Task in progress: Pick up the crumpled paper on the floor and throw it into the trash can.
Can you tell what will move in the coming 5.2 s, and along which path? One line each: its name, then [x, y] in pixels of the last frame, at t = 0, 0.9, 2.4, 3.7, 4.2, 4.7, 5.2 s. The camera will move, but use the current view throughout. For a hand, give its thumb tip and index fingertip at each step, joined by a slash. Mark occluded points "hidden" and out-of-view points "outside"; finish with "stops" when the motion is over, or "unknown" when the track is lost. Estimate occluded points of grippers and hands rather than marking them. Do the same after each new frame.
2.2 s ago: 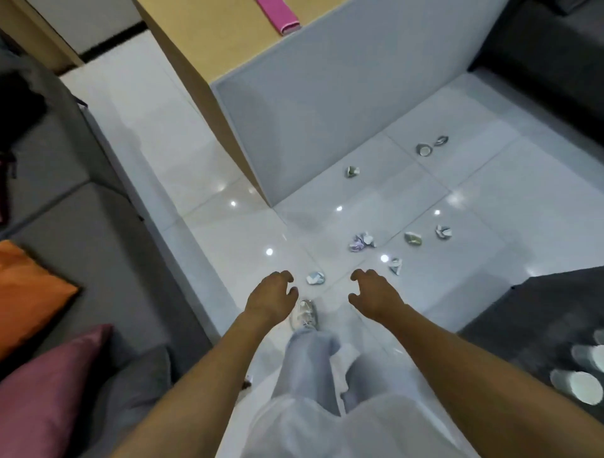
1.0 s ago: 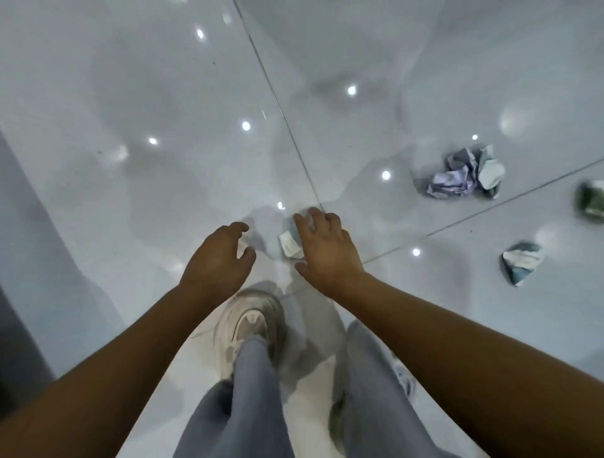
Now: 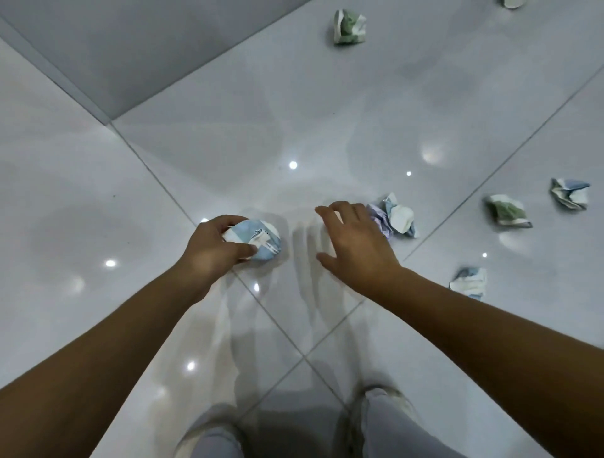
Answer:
crumpled blue and white paper cup: [255, 240] [248, 259] hidden hidden hidden hidden hidden
crumpled purple paper: [379, 220] [340, 236] hidden hidden hidden hidden hidden
left hand: [256, 249]/[254, 224] [249, 269]/[245, 242] unknown
right hand: [319, 252]/[318, 205] [352, 253]/[346, 218] unknown

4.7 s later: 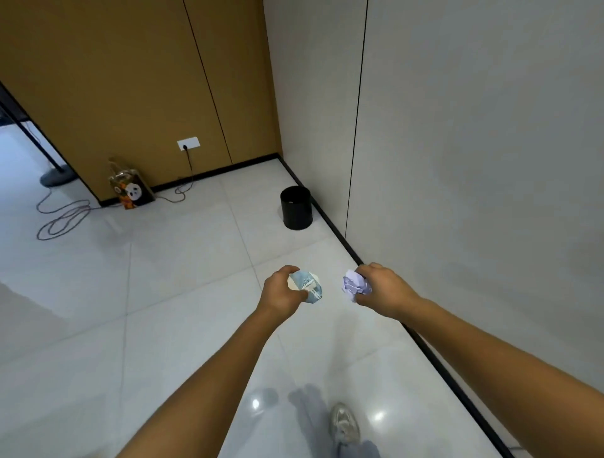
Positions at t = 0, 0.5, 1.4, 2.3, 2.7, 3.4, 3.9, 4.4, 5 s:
crumpled blue and white paper cup: [307, 285] [286, 183] [278, 125] [271, 150] [281, 159] hidden hidden hidden hidden
crumpled purple paper: [355, 284] [315, 180] [299, 125] [288, 150] hidden hidden hidden hidden hidden
left hand: [308, 291]/[299, 267] [287, 183]/[280, 174] [279, 126]/[276, 124] [272, 149]/[268, 149] [282, 158]/[278, 159] [271, 146]/[268, 150] [232, 142]/[225, 147] [204, 223]/[196, 237] [139, 400]/[135, 432]
right hand: [353, 293]/[360, 284] [313, 181]/[319, 180] [298, 130]/[300, 127] [286, 150]/[288, 150] [293, 158]/[295, 159] [279, 141]/[279, 141] [235, 136]/[229, 140] [194, 210]/[182, 220] [95, 384]/[75, 414]

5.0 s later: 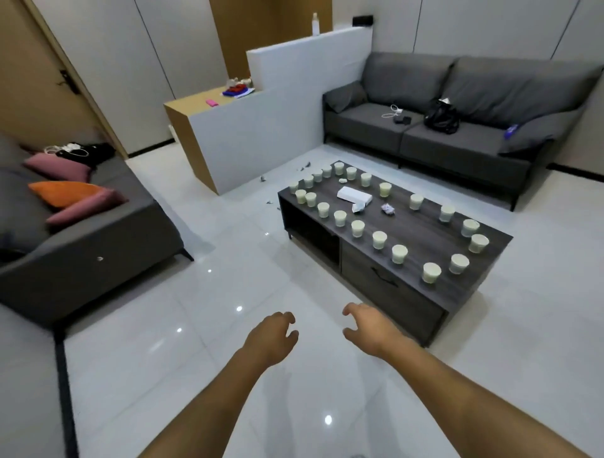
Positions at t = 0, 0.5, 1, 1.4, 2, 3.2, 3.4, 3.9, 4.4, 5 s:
left hand: [297, 328]/[293, 317] [275, 235]/[271, 234] [250, 176]/[248, 177] [249, 149]/[247, 151] [237, 131]/[237, 133] [249, 127]/[251, 129] [251, 134]/[252, 136] [257, 175]/[259, 176] [268, 190]/[270, 191] [268, 190]/[269, 191]
right hand: [345, 326]/[345, 309] [300, 234]/[300, 227] [272, 176]/[273, 173] [269, 145]/[269, 144] [253, 133]/[256, 132] [259, 134]/[265, 135] [256, 141]/[262, 143] [263, 184]/[269, 185] [266, 201]/[272, 199] [267, 197]/[272, 196]

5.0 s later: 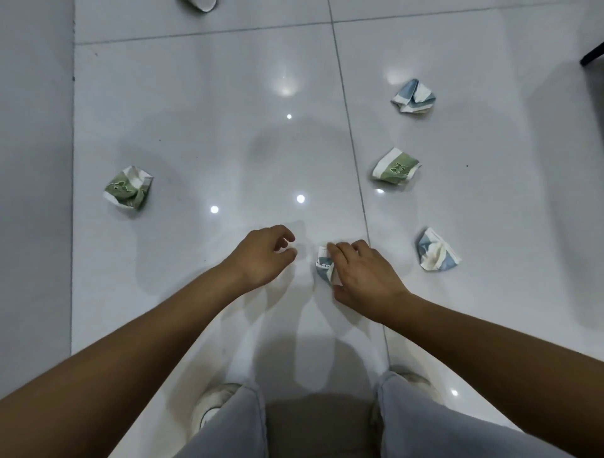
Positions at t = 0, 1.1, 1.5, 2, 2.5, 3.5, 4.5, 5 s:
crushed white and blue paper cup: [327, 264] [290, 241] [291, 245] [283, 208] hidden hidden hidden hidden
crumpled blue and white paper cup: [437, 251] [426, 251] [424, 253] [371, 200] hidden hidden hidden hidden
left hand: [295, 245]/[295, 239] [297, 241]/[292, 220] [298, 246]/[294, 226] [290, 209]/[286, 189] unknown
right hand: [334, 277]/[329, 241] [422, 271]/[420, 236] [431, 270]/[418, 243] [369, 214]/[358, 176] unknown

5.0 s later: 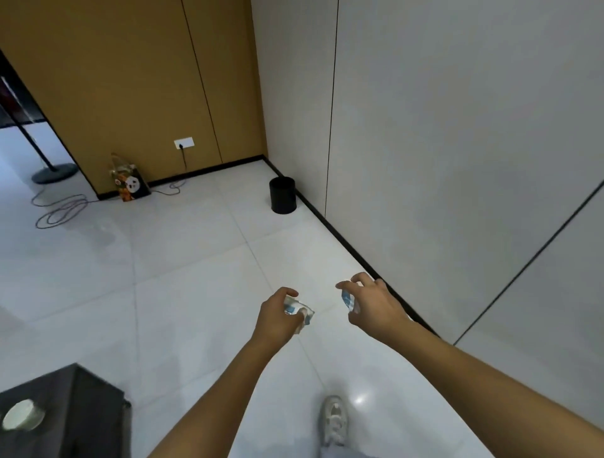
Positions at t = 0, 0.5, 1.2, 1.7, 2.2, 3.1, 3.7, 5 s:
crushed white and blue paper cup: [299, 312] [279, 190] [267, 140] [266, 120] [264, 128] [277, 154] hidden hidden
crumpled blue and white paper cup: [349, 299] [307, 188] [285, 143] [279, 123] [276, 132] hidden hidden hidden
left hand: [302, 309]/[299, 294] [281, 187]/[278, 181] [269, 139]/[267, 136] [267, 120]/[265, 119] [265, 127]/[263, 128] [280, 153]/[276, 155] [262, 136]/[260, 138] [251, 190]/[246, 200]
right hand: [357, 310]/[338, 283] [308, 193]/[300, 180] [286, 146]/[281, 140] [279, 124]/[276, 121] [277, 132]/[275, 130] [280, 148]/[281, 149] [267, 131]/[265, 132] [240, 192]/[232, 201]

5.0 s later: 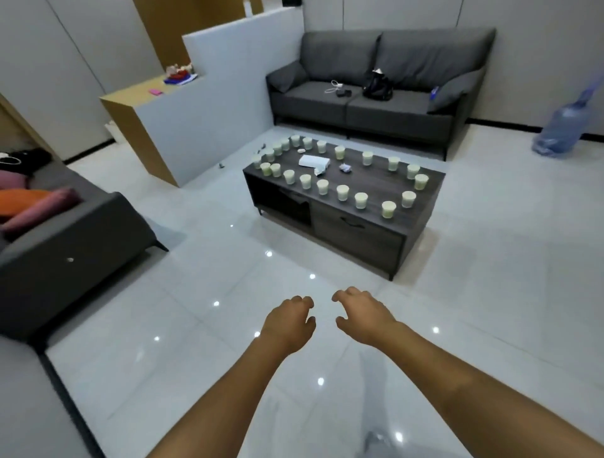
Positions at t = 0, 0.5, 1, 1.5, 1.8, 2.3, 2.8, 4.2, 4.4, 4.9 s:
crumpled green and white paper cup: [222, 165] [222, 165] [222, 165] [222, 165] [222, 165] [222, 165] [222, 165] [221, 165] [222, 163] [229, 155]
left hand: [314, 312]/[312, 298] [257, 202]/[255, 201] [202, 155]/[201, 155] [195, 129]/[195, 131] [183, 117]/[183, 119] [175, 101]/[175, 103] [191, 100]/[192, 102] [217, 161]/[217, 161] [220, 159]/[219, 159] [229, 156]/[230, 155]
right hand: [338, 315]/[334, 294] [277, 202]/[274, 194] [219, 155]/[218, 152] [207, 129]/[208, 128] [198, 114]/[199, 114] [189, 105]/[191, 105] [204, 103]/[207, 104] [222, 166]/[221, 164] [222, 164]/[222, 161] [228, 158]/[231, 152]

